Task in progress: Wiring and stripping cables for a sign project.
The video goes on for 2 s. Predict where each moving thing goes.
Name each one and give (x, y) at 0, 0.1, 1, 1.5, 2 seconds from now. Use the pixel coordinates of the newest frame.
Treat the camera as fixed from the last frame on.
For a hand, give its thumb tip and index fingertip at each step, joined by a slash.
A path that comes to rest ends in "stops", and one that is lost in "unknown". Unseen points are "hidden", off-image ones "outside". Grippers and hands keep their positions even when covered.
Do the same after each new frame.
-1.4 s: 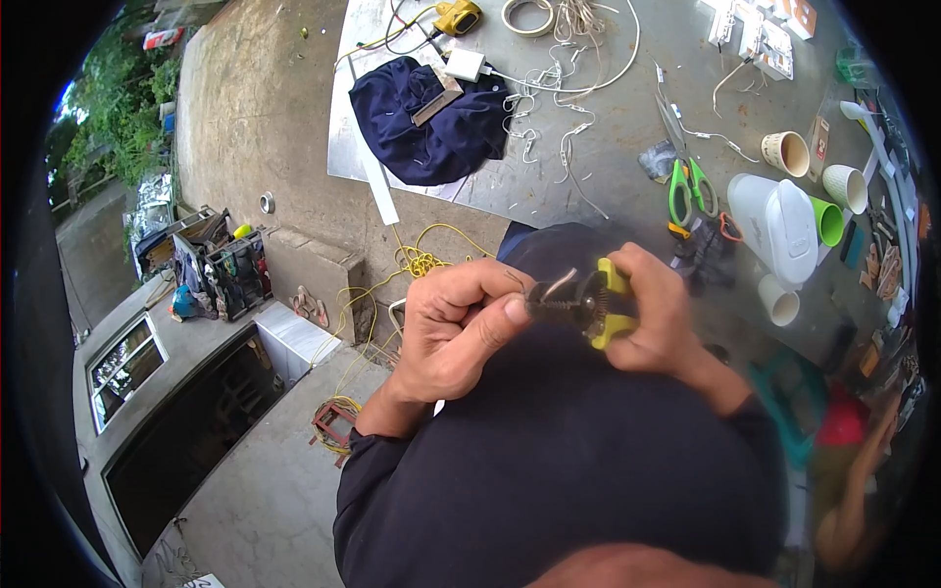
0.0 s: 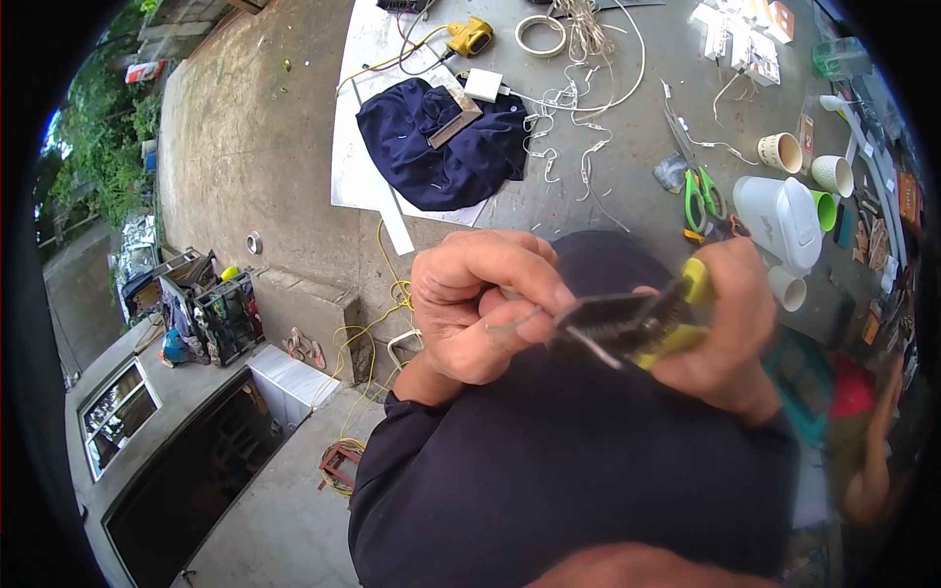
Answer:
yellow-handled wire stripper: (651, 319) (639, 316) (623, 294) (640, 292) (639, 288)
short piece of wire: (559, 322) (546, 317) (532, 284) stops
left hand: (546, 333)/(556, 301) (532, 328)/(543, 296) (499, 295)/(520, 270) (507, 285)/(520, 260) (507, 281)/(521, 268)
right hand: (642, 302)/(693, 246) (639, 307)/(685, 246) (640, 304)/(659, 227) (636, 312)/(659, 229) (633, 310)/(653, 225)

